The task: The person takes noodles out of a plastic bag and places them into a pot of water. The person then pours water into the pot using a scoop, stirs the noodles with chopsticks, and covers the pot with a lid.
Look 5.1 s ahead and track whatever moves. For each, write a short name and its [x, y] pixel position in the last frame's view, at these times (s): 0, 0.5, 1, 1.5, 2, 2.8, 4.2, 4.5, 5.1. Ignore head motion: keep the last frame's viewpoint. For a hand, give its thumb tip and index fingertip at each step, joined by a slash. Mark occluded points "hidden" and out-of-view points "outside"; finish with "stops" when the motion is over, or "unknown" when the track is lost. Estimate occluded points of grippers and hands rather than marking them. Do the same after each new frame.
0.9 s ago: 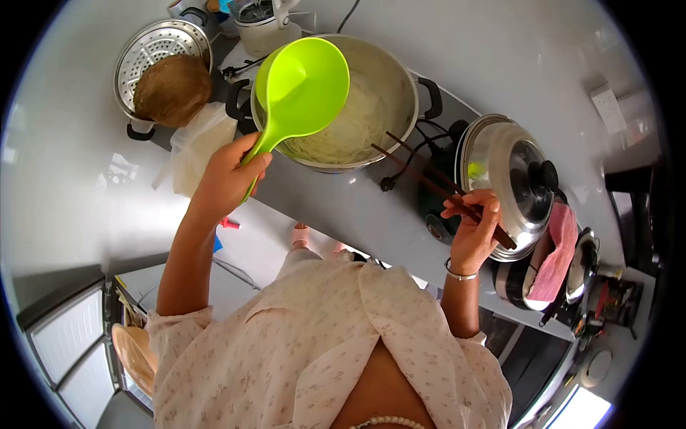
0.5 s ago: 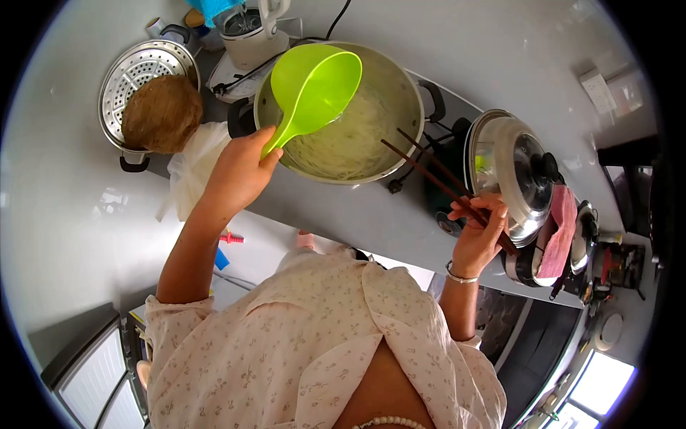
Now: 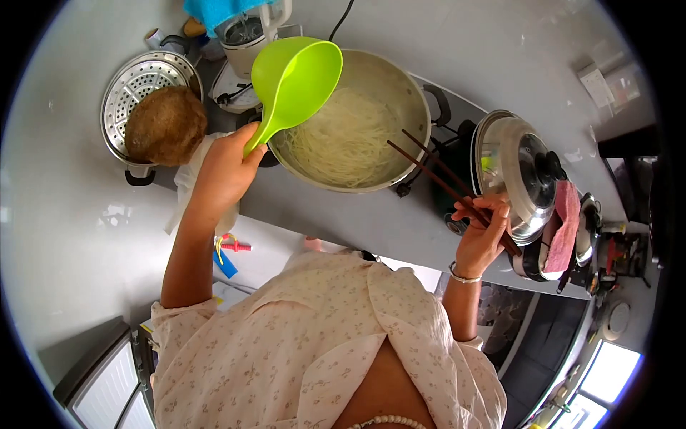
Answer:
green plastic scoop: [293, 88] [341, 62] [196, 117] [200, 175] [182, 172] [181, 158] [241, 162] [380, 239] [413, 250]
pair of brown chopsticks: [451, 190] [459, 197] [354, 174] [352, 96] [368, 77] [371, 74] [436, 108] [511, 160] [582, 168]
left hand: [264, 149]/[262, 126] [289, 126]/[293, 101] [196, 194]/[208, 172] [199, 245]/[208, 227] [185, 240]/[195, 221] [184, 224]/[195, 206] [220, 257]/[232, 229] [316, 298]/[328, 285] [379, 281]/[375, 287]
right hand: [509, 207]/[477, 204] [511, 215]/[481, 210] [353, 171]/[353, 165] [343, 92]/[346, 93] [362, 70]/[365, 74] [368, 69]/[369, 72] [440, 91]/[435, 100] [528, 150]/[512, 156] [577, 168]/[581, 157]

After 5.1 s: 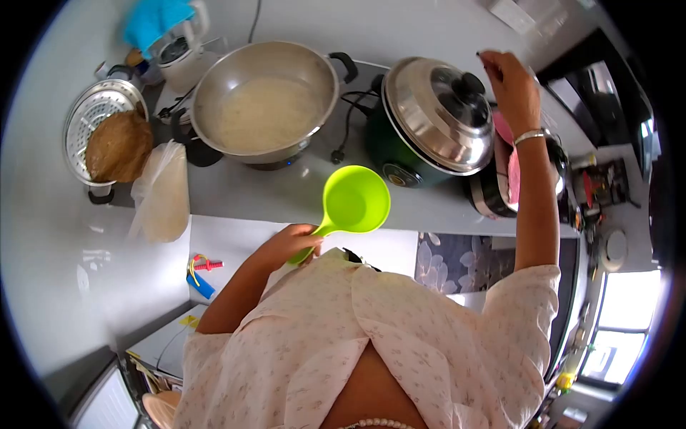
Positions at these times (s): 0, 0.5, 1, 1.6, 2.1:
pair of brown chopsticks: [491, 64] [491, 102] [440, 24] [283, 42] [295, 39]
steel pot lid with black knob: [441, 113] [440, 112] [334, 63] [236, 100] [237, 99]
left hand: [321, 239]/[321, 247] [336, 229]/[333, 232] [320, 224]/[320, 218] [278, 224]/[283, 226] [271, 221]/[277, 220]
right hand: [485, 66]/[487, 55] [457, 76]/[472, 79] [356, 20]/outside [244, 63]/[238, 45] [250, 52]/[250, 24]

